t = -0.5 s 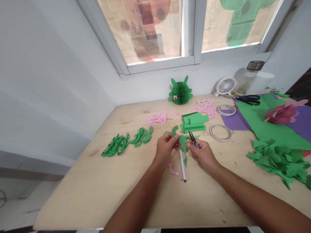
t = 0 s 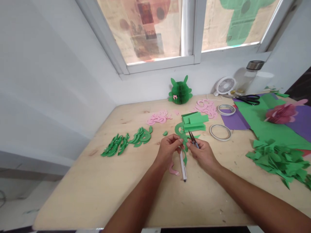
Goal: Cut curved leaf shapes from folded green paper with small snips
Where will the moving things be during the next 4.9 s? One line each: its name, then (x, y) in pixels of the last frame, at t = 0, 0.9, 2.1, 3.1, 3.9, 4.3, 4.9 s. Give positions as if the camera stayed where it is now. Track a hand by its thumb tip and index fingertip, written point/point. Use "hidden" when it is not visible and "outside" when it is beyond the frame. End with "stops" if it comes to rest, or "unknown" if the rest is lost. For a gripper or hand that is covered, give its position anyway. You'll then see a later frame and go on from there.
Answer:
small metal snips: (194, 140) (198, 138) (188, 145) stops
left hand: (184, 141)/(181, 142) (187, 142)/(184, 144) (180, 136)/(178, 139) stops

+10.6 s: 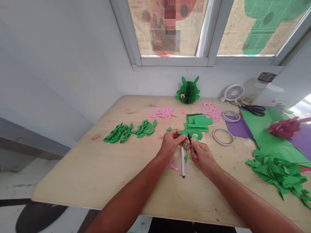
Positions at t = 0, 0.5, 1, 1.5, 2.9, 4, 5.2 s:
curvy green paper cutout: (190, 133) (190, 133) (190, 133) (189, 134) (185, 134) (183, 135) (182, 137)
left hand: (187, 137)/(186, 138) (187, 137)/(186, 138) (187, 137)/(186, 138) (187, 135)/(184, 138) (185, 136)/(182, 139) (183, 138)/(181, 141) (181, 141)/(179, 142)

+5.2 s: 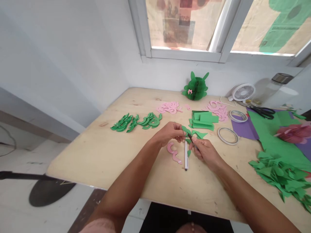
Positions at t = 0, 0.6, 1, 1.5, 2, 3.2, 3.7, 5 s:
curvy green paper cutout: (187, 132) (187, 132) (187, 133) (186, 134) (189, 133) (189, 135) (187, 137) (187, 138)

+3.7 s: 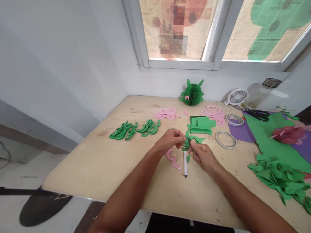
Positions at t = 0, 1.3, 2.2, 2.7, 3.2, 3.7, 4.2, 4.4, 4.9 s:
small metal snips: (190, 145) (191, 145) (191, 145) (193, 144) (201, 138) (199, 139) (200, 138) stops
curvy green paper cutout: (186, 142) (185, 144) (185, 145) (182, 153) (182, 154) (183, 157) (189, 139) (190, 138) (191, 137)
left hand: (187, 140)/(184, 142) (187, 141)/(184, 144) (186, 143)/(184, 145) (183, 139)/(182, 142) (183, 146)/(181, 147) (184, 154)/(182, 154) (187, 136)/(184, 138) (190, 136)/(186, 138) (184, 129)/(187, 134)
right hand: (191, 140)/(188, 153) (191, 141)/(189, 154) (190, 142)/(189, 155) (194, 139)/(191, 151) (202, 134)/(196, 143) (200, 135)/(194, 144) (196, 138)/(192, 141) (191, 143)/(192, 143) (193, 143)/(195, 144)

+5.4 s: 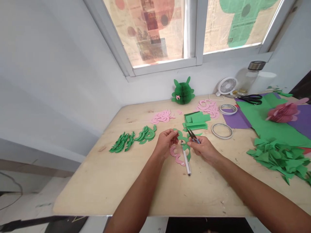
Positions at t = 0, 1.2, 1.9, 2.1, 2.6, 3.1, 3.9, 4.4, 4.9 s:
small metal snips: (193, 137) (205, 129) (208, 127) (209, 127) (211, 126) (211, 125) (215, 123) stops
curvy green paper cutout: (182, 138) (172, 139) (174, 146) (175, 145) (174, 144) (174, 144) (174, 144) (173, 147) (174, 148)
left hand: (179, 132)/(177, 136) (168, 133)/(169, 131) (174, 139)/(173, 140) (174, 135)/(173, 137) (192, 136)/(192, 134) (210, 155)/(208, 147) (198, 137)/(194, 135) (173, 134)/(173, 132) (177, 133)/(179, 134)
right hand: (187, 143)/(190, 144) (198, 131)/(198, 134) (202, 130)/(201, 132) (203, 129)/(201, 132) (204, 127)/(202, 130) (205, 127)/(203, 131) (210, 124)/(205, 127) stops

